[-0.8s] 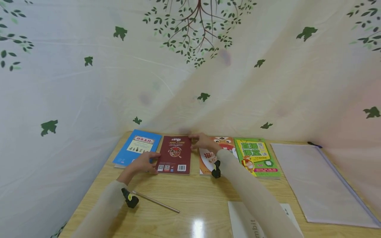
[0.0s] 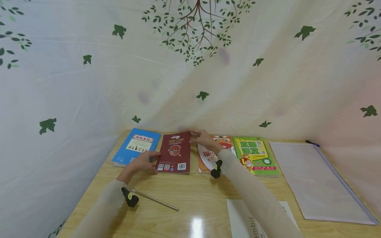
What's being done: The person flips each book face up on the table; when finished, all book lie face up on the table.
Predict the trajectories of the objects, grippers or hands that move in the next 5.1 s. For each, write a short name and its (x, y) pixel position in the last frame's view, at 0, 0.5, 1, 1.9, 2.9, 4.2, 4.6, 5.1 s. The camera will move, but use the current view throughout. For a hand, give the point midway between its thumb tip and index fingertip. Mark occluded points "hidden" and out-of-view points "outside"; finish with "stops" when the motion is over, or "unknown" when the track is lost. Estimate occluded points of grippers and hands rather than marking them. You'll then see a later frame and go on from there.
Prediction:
left hand: (160, 163) (161, 163) (163, 163) (166, 163) (169, 164) (176, 165) stops

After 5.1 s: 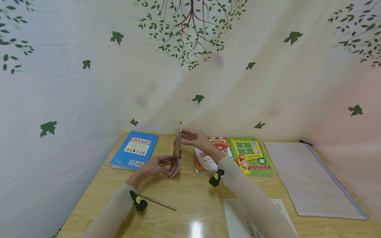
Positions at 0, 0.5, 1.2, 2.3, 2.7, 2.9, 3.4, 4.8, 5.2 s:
dark red book: (177, 151) (176, 151) (172, 149) (168, 149) (167, 149) (166, 149) (163, 149) (158, 151) (156, 152)
left hand: (174, 164) (175, 159) (172, 144) (165, 138) (164, 138) (163, 138) (159, 138) (150, 141) (146, 142)
right hand: (182, 136) (180, 135) (174, 138) (168, 143) (166, 144) (165, 144) (163, 147) (163, 158) (163, 159)

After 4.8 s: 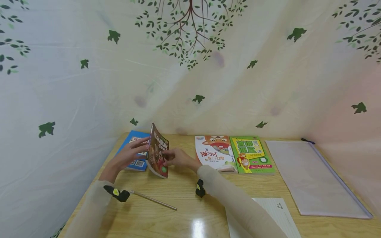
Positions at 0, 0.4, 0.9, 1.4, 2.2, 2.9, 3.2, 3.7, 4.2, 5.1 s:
dark red book: (158, 152) (156, 153) (154, 154) (152, 155) (152, 157) (154, 158) (160, 158) (164, 157) (167, 156) (175, 155)
left hand: (150, 141) (146, 143) (142, 146) (140, 147) (138, 152) (140, 160) (145, 160) (150, 161) (152, 161) (161, 158)
right hand: (163, 158) (163, 160) (163, 160) (164, 162) (164, 163) (167, 161) (172, 159) (177, 158) (179, 157) (187, 156)

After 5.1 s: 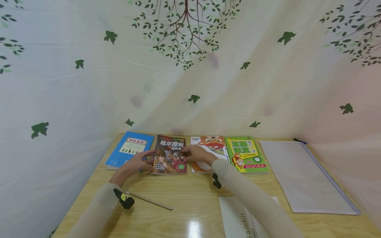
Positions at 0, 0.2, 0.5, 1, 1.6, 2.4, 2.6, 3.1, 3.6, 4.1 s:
left hand: (156, 159) (158, 159) (159, 159) (161, 159) (161, 159) (162, 159) (162, 159) (162, 159) (161, 160) (147, 153)

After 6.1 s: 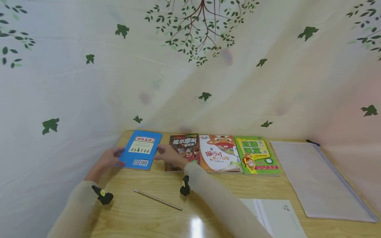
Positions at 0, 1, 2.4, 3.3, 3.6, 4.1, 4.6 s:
right hand: (156, 151) (159, 140) (159, 139) (160, 138) (159, 138) (161, 141) (162, 143)

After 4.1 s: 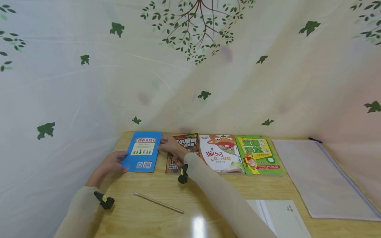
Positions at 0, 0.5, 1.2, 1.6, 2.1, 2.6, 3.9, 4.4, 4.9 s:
blue book: (142, 151) (145, 151) (146, 152) (147, 152) (147, 152) (150, 151) (156, 151) (160, 151) (161, 150)
left hand: (128, 161) (130, 162) (131, 162) (133, 163) (134, 164) (138, 164) (147, 165) (152, 166) (153, 166)
right hand: (160, 142) (162, 144) (163, 146) (164, 146) (163, 144) (164, 143) (168, 142) stops

